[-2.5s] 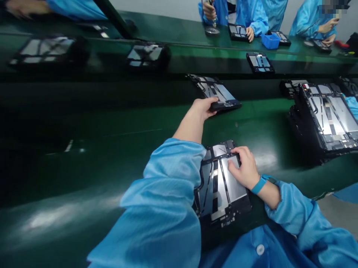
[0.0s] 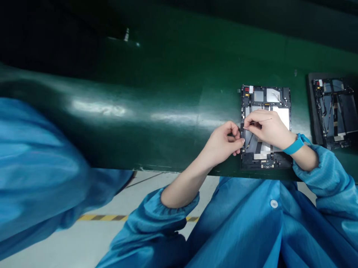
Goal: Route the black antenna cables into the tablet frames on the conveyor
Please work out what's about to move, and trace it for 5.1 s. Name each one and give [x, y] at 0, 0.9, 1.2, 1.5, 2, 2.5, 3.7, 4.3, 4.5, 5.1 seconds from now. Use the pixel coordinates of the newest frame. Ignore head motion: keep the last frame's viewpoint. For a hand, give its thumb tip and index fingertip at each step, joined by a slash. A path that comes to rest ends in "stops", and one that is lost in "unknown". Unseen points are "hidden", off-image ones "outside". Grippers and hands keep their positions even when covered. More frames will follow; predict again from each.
open tablet frame with silver panel: [266, 127] [266, 127] [266, 127] [266, 127] [266, 127] [266, 127] [159, 80] [117, 114] [117, 114] hidden
open tablet frame with silver panel: [337, 112] [337, 112] [337, 112] [337, 112] [337, 112] [337, 112] [327, 111] [284, 129] [278, 143] [281, 138]
thin black antenna cable: [246, 130] [242, 125] [242, 117] [241, 115] [243, 106] [246, 102] hidden hidden hidden hidden
left hand: [244, 142]/[235, 135] [241, 132]/[231, 126] [241, 128]/[232, 120] [242, 123]/[233, 117] [242, 116]/[233, 106] [248, 106]/[234, 102] [221, 86]/[221, 74] [269, 132]/[262, 112] [262, 175]/[252, 126] [258, 173]/[260, 137]
right hand: [249, 125]/[244, 130] [247, 117]/[240, 122] [247, 110]/[241, 114] [247, 110]/[240, 113] [247, 101]/[241, 99] [252, 101]/[245, 97] [332, 108]/[342, 98] [295, 125]/[301, 111] [288, 114]/[296, 99] [282, 105]/[286, 99]

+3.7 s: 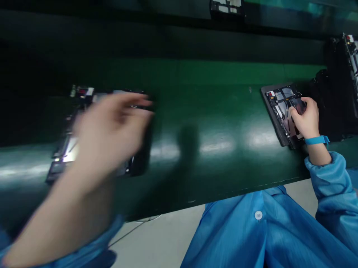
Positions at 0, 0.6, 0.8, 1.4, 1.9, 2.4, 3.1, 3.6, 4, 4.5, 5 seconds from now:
open tablet frame with silver panel: [98, 134] [52, 180] [52, 180] hidden hidden hidden hidden hidden hidden hidden hidden
open tablet frame with silver panel: [288, 113] [251, 141] [247, 156] [251, 150] [247, 153] stops
left hand: [176, 119]/[176, 107] [239, 147]/[231, 129] [241, 191]/[219, 147] [239, 189]/[230, 155] [232, 194]/[228, 161] [230, 142]/[228, 142] [213, 144]/[213, 139] [225, 138]/[221, 136] stops
right hand: [291, 110]/[297, 99] [261, 134]/[265, 119] [252, 126]/[257, 111] [247, 118]/[250, 111] [241, 118]/[241, 114] [247, 117]/[242, 119] [243, 123]/[238, 123] [244, 136]/[238, 138] [245, 136]/[237, 136] [244, 133]/[237, 133] [246, 141]/[238, 141]

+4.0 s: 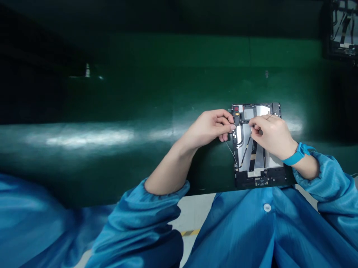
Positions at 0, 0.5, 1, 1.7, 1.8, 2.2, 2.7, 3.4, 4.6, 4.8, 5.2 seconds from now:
thin black antenna cable: [251, 125] [250, 123] [250, 129] [255, 130] [256, 129] [257, 127] [265, 119] [274, 121] [280, 118] [278, 117] [277, 116]
left hand: [239, 130]/[233, 125] [239, 130]/[233, 124] [237, 128]/[234, 124] [233, 125]/[233, 126] [233, 121]/[233, 125] [235, 120]/[233, 124] [244, 122]/[241, 124] [252, 128]/[253, 125] [276, 119]/[277, 121] [272, 116]/[271, 120] [272, 116]/[272, 119]
right hand: [259, 127]/[250, 126] [258, 124]/[250, 123] [259, 133]/[251, 133] [262, 132]/[255, 133] [264, 131]/[256, 131] [263, 130]/[257, 129] [275, 117]/[268, 119] [279, 124]/[278, 121] [280, 119]/[285, 114] [276, 120]/[278, 112] [276, 122]/[279, 112]

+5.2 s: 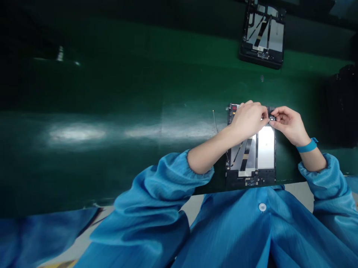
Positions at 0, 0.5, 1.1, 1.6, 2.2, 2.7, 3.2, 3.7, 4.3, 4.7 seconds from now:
thin gray antenna cable: [217, 128] [217, 128] [229, 145] [230, 144] [229, 140] [228, 138] [229, 134] [228, 130] [231, 122] [231, 120]
left hand: [265, 118]/[265, 121] [259, 114]/[261, 107] [224, 152]/[234, 148] [229, 157]/[229, 135] [228, 155]/[225, 138] [230, 146]/[225, 135] [229, 147]/[225, 136] [227, 140]/[225, 130] [228, 130]/[224, 117] [229, 129]/[224, 118]
right hand: [269, 124]/[272, 115] [273, 121]/[277, 113] [233, 152]/[229, 153] [235, 141]/[232, 144] [234, 136]/[229, 139] [234, 135]/[229, 138] [235, 127]/[231, 131] [234, 125]/[228, 128] [238, 119]/[233, 114] [237, 118]/[231, 114]

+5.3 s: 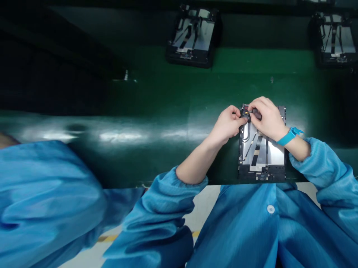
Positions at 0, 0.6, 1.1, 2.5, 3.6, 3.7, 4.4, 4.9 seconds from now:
open tablet frame with silver panel: [262, 144] [249, 138] [117, 124] outside stops
open tablet frame with silver panel: [193, 36] [193, 36] [193, 36] [188, 22] [263, 146] stops
open tablet frame with silver panel: [336, 39] [336, 39] [336, 39] [314, 104] [324, 110] stops
left hand: [248, 119]/[239, 115] [234, 131]/[231, 114] [92, 105]/[88, 91] [187, 47]/[175, 46] [236, 141]/[235, 147] [237, 125]/[235, 134] [236, 123]/[234, 127] [233, 129]/[233, 129]
right hand: [253, 114]/[247, 114] [259, 141]/[266, 119] [299, 82]/[308, 78] [317, 125]/[320, 128] [260, 107]/[266, 108] [257, 105]/[264, 108] [259, 124]/[257, 129] [259, 127]/[253, 129]

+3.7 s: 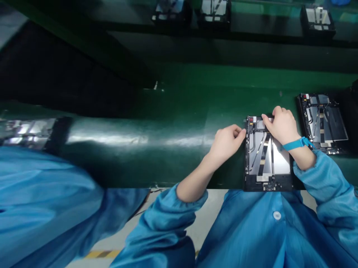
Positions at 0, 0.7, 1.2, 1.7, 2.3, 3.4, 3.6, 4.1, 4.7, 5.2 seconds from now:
thin black antenna cable: hidden [260, 132] [259, 133] [263, 130] [263, 136] [262, 139] [263, 140] [263, 140] [274, 136] [270, 131]
left hand: [246, 132]/[243, 140] [244, 130]/[242, 134] [242, 136]/[241, 136] [249, 137]/[252, 135] [252, 135]/[252, 133] [248, 137]/[245, 132] [247, 134]/[245, 134] [247, 128]/[247, 134] [250, 128]/[250, 133] [253, 144]/[250, 142]
right hand: [264, 116]/[270, 118] [265, 132]/[263, 136] [265, 135]/[260, 136] [264, 127]/[262, 131] [264, 137]/[262, 141] [264, 140]/[262, 144] [266, 140]/[262, 142] [268, 142]/[263, 142] [278, 138]/[278, 138] [275, 131]/[271, 131]

